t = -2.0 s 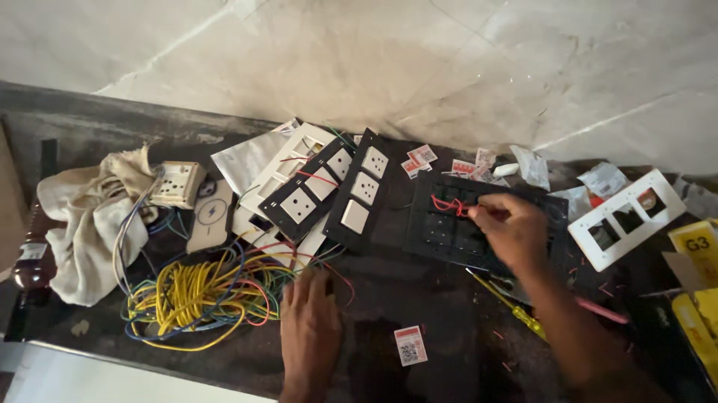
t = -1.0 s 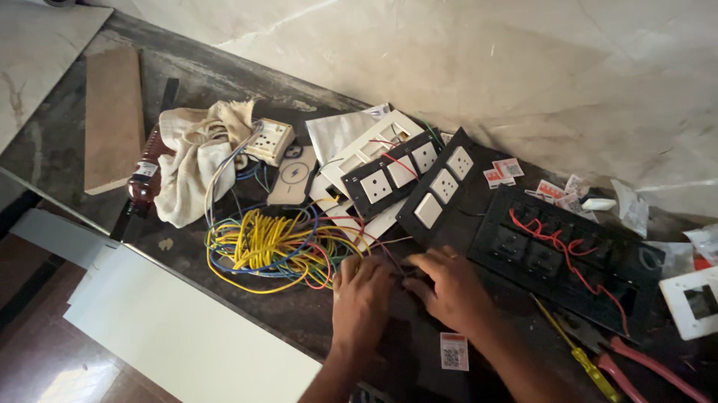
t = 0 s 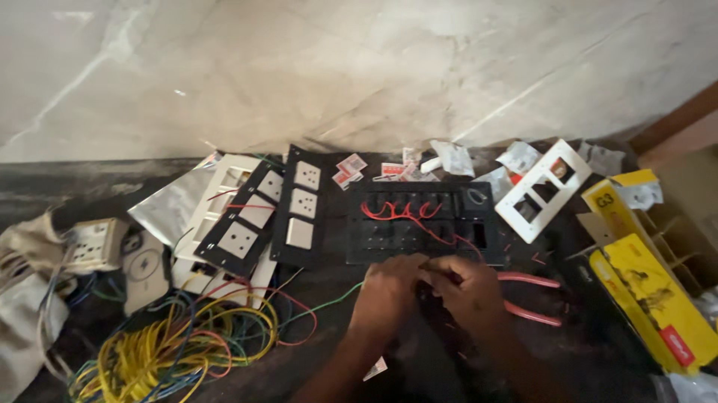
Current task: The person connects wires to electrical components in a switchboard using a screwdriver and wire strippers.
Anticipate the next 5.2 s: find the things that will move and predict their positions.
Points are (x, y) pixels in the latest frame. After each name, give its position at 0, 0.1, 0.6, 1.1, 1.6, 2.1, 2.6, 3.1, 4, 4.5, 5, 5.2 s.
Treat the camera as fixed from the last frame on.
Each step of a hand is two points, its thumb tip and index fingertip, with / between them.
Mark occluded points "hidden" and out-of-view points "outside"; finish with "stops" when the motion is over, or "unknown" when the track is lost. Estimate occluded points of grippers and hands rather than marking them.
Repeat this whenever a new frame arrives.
red-handled pliers: (510, 291) (510, 291) (475, 288) (428, 297) (418, 289) (419, 284) (408, 279) (408, 283) (397, 305) stops
long green wire: (357, 289) (354, 290) (399, 253) (389, 247) (387, 247) (388, 249) (374, 251) (348, 237) (384, 269) (375, 264) (376, 258) (374, 253)
left hand: (415, 278)/(423, 259) (412, 278)/(419, 268) (394, 261)/(396, 261) (384, 250)/(382, 252) (389, 254)/(385, 255) (393, 260)/(385, 265) (393, 268)/(368, 281) (357, 243)/(350, 237) (380, 273)/(382, 274) (369, 264)/(371, 263) (372, 257)/(371, 255) (368, 254)/(367, 252)
right hand: (425, 273)/(426, 268) (440, 278)/(445, 272) (488, 317)/(485, 277) (430, 333)/(429, 327) (408, 315)/(408, 314) (414, 299)/(425, 285) (403, 299)/(412, 302) (404, 299)/(411, 286) (389, 275)/(393, 266) (386, 261)/(382, 278) (386, 259)/(385, 264) (381, 266)/(386, 249)

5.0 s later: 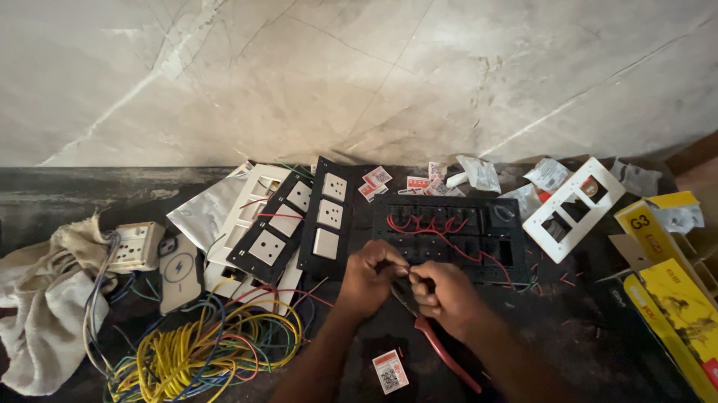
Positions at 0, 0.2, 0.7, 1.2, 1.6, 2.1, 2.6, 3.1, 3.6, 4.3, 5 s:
yellow screwdriver: (449, 285) (449, 285) (449, 285) hidden hidden hidden hidden (486, 320) (487, 307) (419, 212) (397, 227)
long green wire: (405, 269) (403, 264) (408, 262) (405, 255) (403, 255) (402, 255) (406, 250) (383, 241) stops
left hand: (400, 267)/(400, 265) (397, 264)/(396, 262) (400, 263)/(399, 259) (396, 256)/(395, 253) (394, 254)/(393, 251) (396, 258)/(397, 255) (396, 251)/(393, 248) (380, 242)/(378, 238) stops
right hand: (414, 271)/(414, 275) (410, 278)/(416, 260) (421, 259)/(415, 278) (413, 263)/(408, 260) (414, 258)/(407, 252) (410, 259)/(403, 258) (412, 256)/(419, 243) (496, 343)/(496, 318) (486, 317)/(486, 302) (399, 221)/(413, 217) (398, 230)/(403, 217)

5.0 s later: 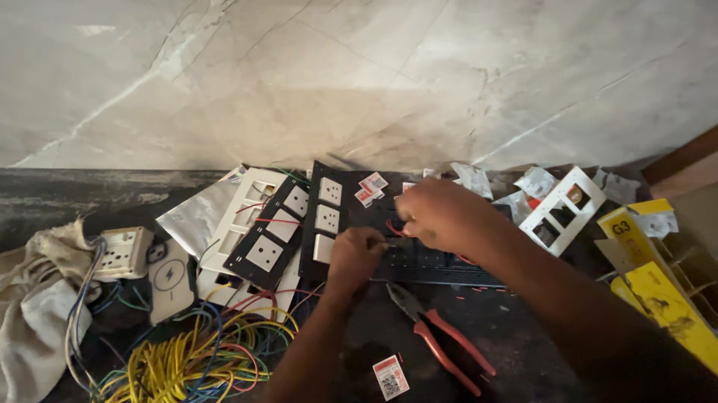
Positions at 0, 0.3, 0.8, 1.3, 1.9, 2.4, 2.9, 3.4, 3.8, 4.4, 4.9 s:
right hand: (405, 234)/(410, 221) (416, 230)/(409, 226) (412, 230)/(415, 216) (406, 227)/(410, 223) (407, 226)/(408, 217) (407, 224)/(410, 211) (412, 230)/(410, 231) stops

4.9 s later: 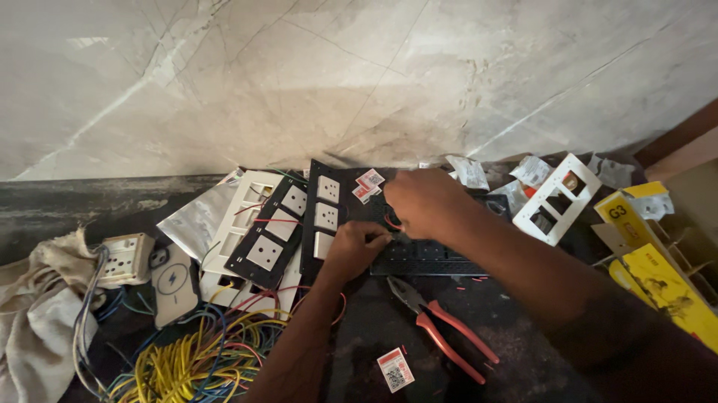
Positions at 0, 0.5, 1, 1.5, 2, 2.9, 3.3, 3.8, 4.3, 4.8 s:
left hand: (388, 238)/(385, 234) (389, 240)/(385, 236) (397, 259)/(395, 233) (395, 259)/(397, 237) (396, 257)/(395, 233) (397, 260)/(395, 237) stops
right hand: (410, 227)/(411, 211) (411, 230)/(411, 217) (401, 228)/(406, 218) (400, 235)/(390, 218) (378, 222)/(381, 217) (383, 224)/(393, 212) (415, 227)/(416, 221) (394, 230)/(398, 226) (393, 230)/(395, 223) (400, 228)/(404, 224)

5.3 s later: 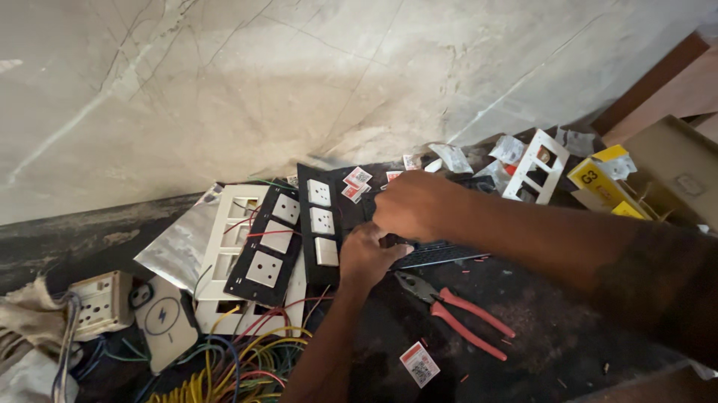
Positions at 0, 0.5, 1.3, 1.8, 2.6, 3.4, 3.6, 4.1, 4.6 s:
yellow screwdriver: hidden hidden hidden (456, 269) (477, 289) stops
long green wire: hidden hidden hidden (368, 238) (416, 226) (412, 254) (417, 254) (414, 250) (412, 252)
left hand: (410, 252)/(396, 232) (408, 253)/(397, 225) (405, 252)/(394, 228) (381, 230)/(355, 220) (410, 238)/(413, 233) (404, 267)/(402, 271) (412, 272)/(411, 265) (415, 252)/(404, 257) (405, 253)/(407, 248)
right hand: (404, 225)/(407, 224) (435, 218)/(433, 215) (432, 236)/(443, 231) (449, 286)/(451, 274) (432, 244)/(426, 218) (426, 229)/(427, 224) (429, 250)/(431, 237) (433, 329)/(448, 300) (456, 332)/(453, 338)

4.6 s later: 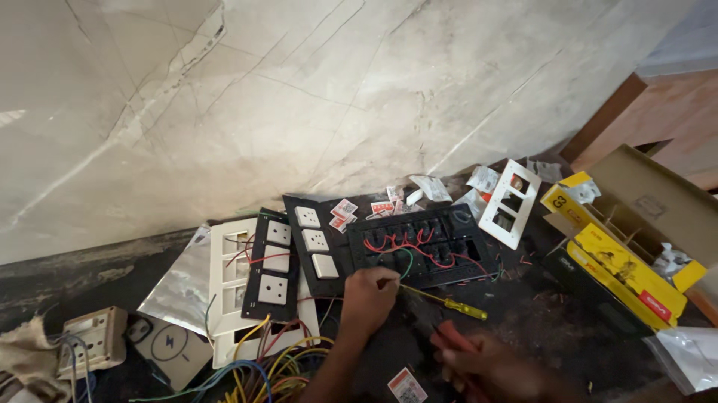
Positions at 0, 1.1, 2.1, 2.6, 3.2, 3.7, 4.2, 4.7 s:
red-handled pliers: (441, 334) (432, 314) (413, 328) (411, 335) (411, 335) (411, 335) (411, 335) (415, 327)
long green wire: (399, 280) (398, 289) (372, 309) hidden hidden (369, 309) (377, 305) (334, 288)
short green wire piece: hidden hidden (401, 261) (389, 252) (393, 259) (397, 267) stops
left hand: (393, 281)/(395, 276) (395, 293)/(392, 293) (375, 306)/(367, 302) (378, 291)/(374, 268) (371, 302)/(350, 262) (375, 326)/(349, 267) (337, 328)/(331, 330) (330, 330)/(323, 328)
right hand: (446, 356)/(444, 363) (439, 335)/(443, 326) (422, 354)/(423, 316) (405, 255)/(402, 249) (399, 283)/(393, 268) (377, 314)/(376, 307) (420, 277)/(422, 273) (419, 316)/(420, 303)

